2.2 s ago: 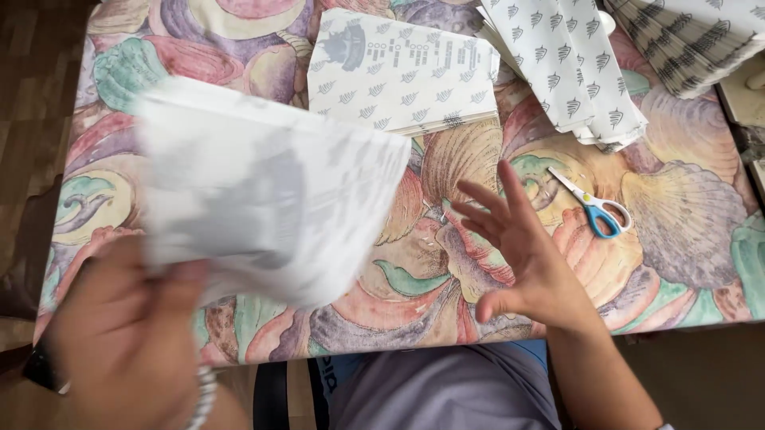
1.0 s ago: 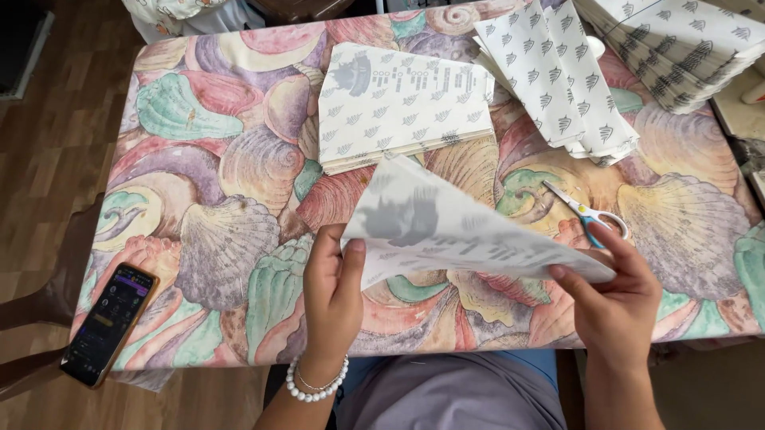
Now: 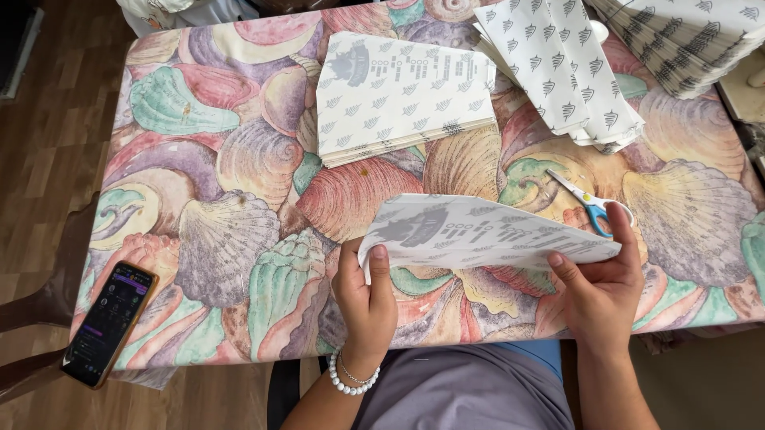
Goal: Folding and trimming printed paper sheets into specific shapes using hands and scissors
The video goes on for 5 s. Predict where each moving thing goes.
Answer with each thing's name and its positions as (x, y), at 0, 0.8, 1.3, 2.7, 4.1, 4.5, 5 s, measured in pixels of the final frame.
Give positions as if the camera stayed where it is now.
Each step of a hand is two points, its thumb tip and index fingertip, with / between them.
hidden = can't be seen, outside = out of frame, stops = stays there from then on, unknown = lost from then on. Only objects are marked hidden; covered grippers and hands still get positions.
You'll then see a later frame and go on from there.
leaf-printed white paper sheets: (478, 235) (461, 266) (473, 287) (468, 287) (470, 289) (475, 294) (475, 287)
left hand: (376, 250)/(376, 231) (382, 277)/(383, 294) (400, 232)/(405, 216) (397, 227)/(407, 224) (366, 233)/(369, 227) (411, 248)/(431, 221) (411, 253)/(433, 225)
right hand: (555, 256)/(615, 207) (509, 214)/(514, 207) (466, 223)/(460, 214) (480, 232)/(492, 244) (471, 244)/(432, 228) (466, 241)/(429, 226) (538, 228)/(526, 226)

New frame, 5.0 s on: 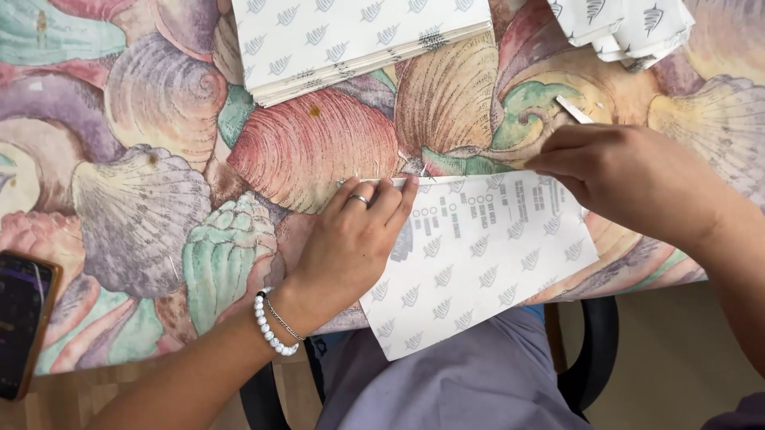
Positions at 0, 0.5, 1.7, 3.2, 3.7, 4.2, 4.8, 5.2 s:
leaf-printed white paper sheets: (466, 253) (467, 253) (467, 256) (469, 254) (472, 253) (462, 255) (528, 202) (532, 210)
left hand: (386, 216)/(412, 179) (387, 215)/(412, 171) (388, 220)/(426, 176) (395, 217)/(445, 176) (407, 201)/(442, 177) (448, 211)/(436, 201) (415, 253)/(417, 241) (425, 269)/(424, 256)
right hand: (545, 176)/(530, 172) (556, 188)/(534, 173) (555, 176)/(453, 169) (567, 182)/(524, 155) (653, 226)/(618, 188) (512, 337)/(491, 316) (544, 225)/(552, 202) (557, 230)/(573, 213)

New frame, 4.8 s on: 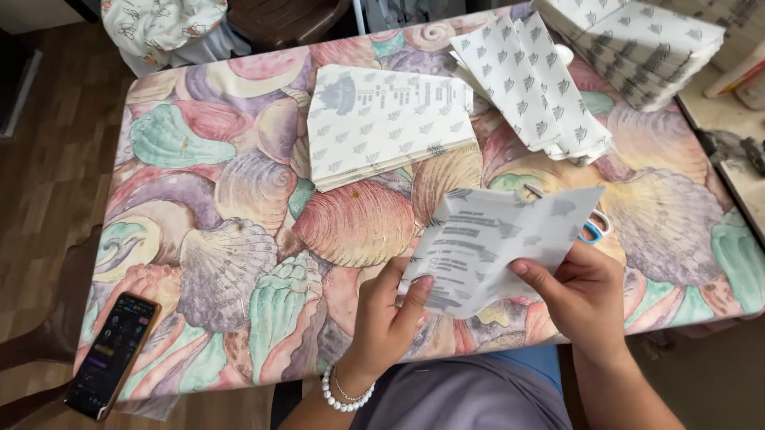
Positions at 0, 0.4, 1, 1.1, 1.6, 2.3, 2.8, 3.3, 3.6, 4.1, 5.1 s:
leaf-printed white paper sheets: (502, 247) (504, 252) (527, 270) (521, 263) (492, 243) (509, 254) (509, 257) (505, 256) (504, 257) (506, 256) (496, 262)
blue and white scissors: (588, 223) (588, 223) (588, 223) (588, 223) (588, 223) (588, 223) (588, 223) (588, 223) (588, 223) (588, 223) (561, 204)
left hand: (425, 279)/(427, 275) (432, 291)/(432, 286) (417, 250)/(415, 224) (418, 256)/(417, 240) (388, 263)/(393, 254) (417, 309)/(420, 293) (413, 306)/(418, 300) (414, 309)/(418, 300) (415, 312)/(422, 304) (415, 316)/(422, 307) (414, 315)/(422, 313)
right hand: (518, 267)/(523, 252) (528, 269)/(537, 257) (500, 237)/(500, 238) (493, 247)/(496, 237) (436, 341)/(432, 318) (428, 356)/(431, 309) (480, 305)/(464, 290) (477, 303)/(464, 293) (478, 304)/(466, 295) (489, 303)/(480, 295) (523, 255)/(527, 219)

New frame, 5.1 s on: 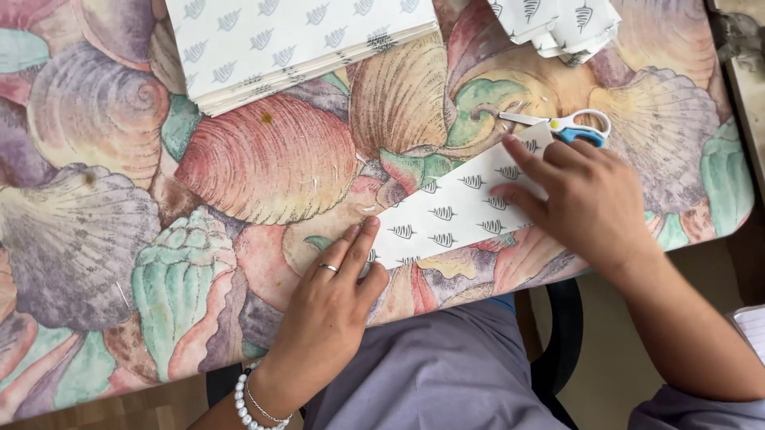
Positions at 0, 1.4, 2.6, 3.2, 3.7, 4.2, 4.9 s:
leaf-printed white paper sheets: (466, 205) (471, 204) (476, 200) (469, 201) (467, 199) (471, 199) outside
blue and white scissors: (557, 125) (568, 98) stops
left hand: (366, 284)/(375, 279) (377, 278)/(378, 284) (379, 284)/(399, 264) (384, 279)/(395, 270) (391, 266)/(394, 262) (416, 225)/(410, 188) outside
right hand: (497, 190)/(504, 143) (534, 229)/(522, 220) (562, 175)/(560, 140) (566, 211)/(543, 211) (435, 231)/(425, 169) (547, 172)/(554, 122) outside

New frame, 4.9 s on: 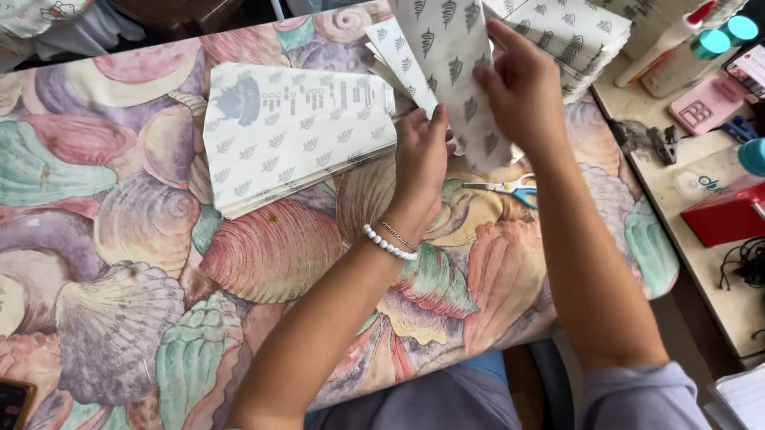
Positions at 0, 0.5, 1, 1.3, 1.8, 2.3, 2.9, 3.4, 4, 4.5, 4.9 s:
leaf-printed white paper sheets: (454, 66) (458, 82) stops
leaf-printed white paper sheets: (296, 129) (296, 129) (294, 119) (296, 118) (299, 118) (299, 120) (302, 122) (304, 114) (357, 214) (371, 270) (344, 273)
left hand: (441, 103)/(423, 111) (236, 180)/(231, 181) (190, 170)/(185, 170) (266, 208)/(243, 183) (249, 193)/(258, 191) (257, 192)/(262, 173) (265, 190)/(264, 184) (282, 195)/(271, 158) (245, 211)/(286, 238) (325, 263)/(327, 245) (291, 286)/(279, 271)
right hand: (473, 68)/(484, 25) (306, 199)/(294, 166) (312, 170)/(306, 167) (315, 143)/(315, 134) (294, 186)/(293, 181) (305, 145)/(308, 146) (308, 161)/(309, 154) (308, 159)/(312, 152) (385, 276)/(363, 265) (416, 356)/(420, 294) (446, 261)/(485, 197)

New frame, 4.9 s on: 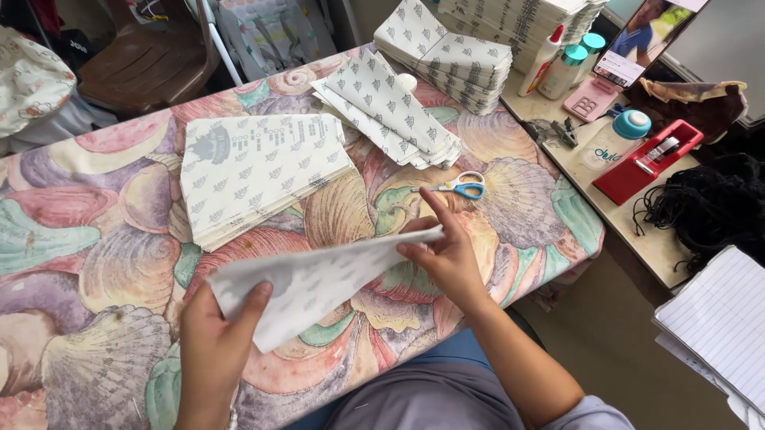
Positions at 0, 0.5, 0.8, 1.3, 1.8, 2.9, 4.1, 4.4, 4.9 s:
leaf-printed white paper sheets: (317, 281) (319, 279) (322, 291) (329, 282) (340, 278) (343, 263) (327, 278) (338, 284) (341, 283)
left hand: (265, 287)/(254, 278) (264, 302)/(254, 289) (263, 306)/(259, 291) (247, 312)/(244, 292) (264, 314)/(255, 294) (260, 317)/(271, 300) (262, 322)/(266, 312) (248, 327)/(241, 314) (267, 329)/(264, 321)
right hand: (400, 247)/(422, 189) (414, 253)/(441, 199) (405, 256)/(438, 200) (412, 258)/(450, 193) (411, 263)/(439, 204) (424, 253)/(462, 197) (356, 260)/(375, 193) (405, 260)/(415, 214) (406, 267)/(409, 236)

